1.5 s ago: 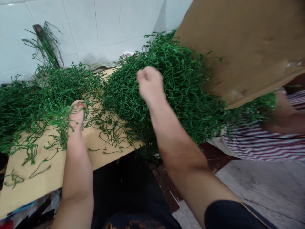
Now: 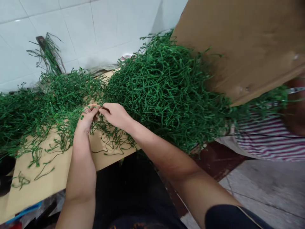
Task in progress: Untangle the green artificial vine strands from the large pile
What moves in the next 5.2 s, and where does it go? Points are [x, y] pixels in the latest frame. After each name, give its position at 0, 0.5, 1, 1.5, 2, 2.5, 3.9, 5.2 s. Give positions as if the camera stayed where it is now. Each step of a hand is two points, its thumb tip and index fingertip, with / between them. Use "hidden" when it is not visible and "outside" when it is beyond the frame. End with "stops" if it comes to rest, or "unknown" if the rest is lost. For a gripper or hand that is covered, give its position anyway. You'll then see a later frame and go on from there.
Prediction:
bunch of green artificial vine strands: [76, 117] [77, 116] [82, 115] [79, 116] [80, 115] [79, 113] [80, 103] [77, 102]
left hand: [101, 104]/[95, 108] [100, 106]/[101, 106] [110, 108]/[109, 114] [106, 103]/[106, 106] [95, 102]/[94, 106] [109, 106]/[107, 111] [86, 101]/[89, 101] [84, 100]/[88, 101]
right hand: [99, 109]/[103, 115] [108, 113]/[113, 120] [116, 86]/[116, 93] [132, 78]/[132, 73] [103, 116]/[107, 123] [123, 91]/[125, 83] [102, 108]/[103, 115] [130, 88]/[135, 79]

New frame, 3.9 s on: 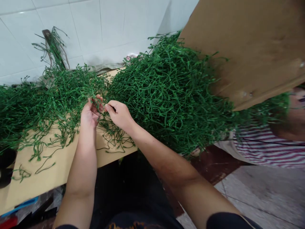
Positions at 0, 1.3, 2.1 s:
bunch of green artificial vine strands: [84, 99] [81, 99] [84, 110]
left hand: [89, 98]/[93, 98] [88, 96]/[92, 98] [107, 101]/[106, 101]
right hand: [106, 106]/[107, 113] [136, 86]/[141, 77] unknown

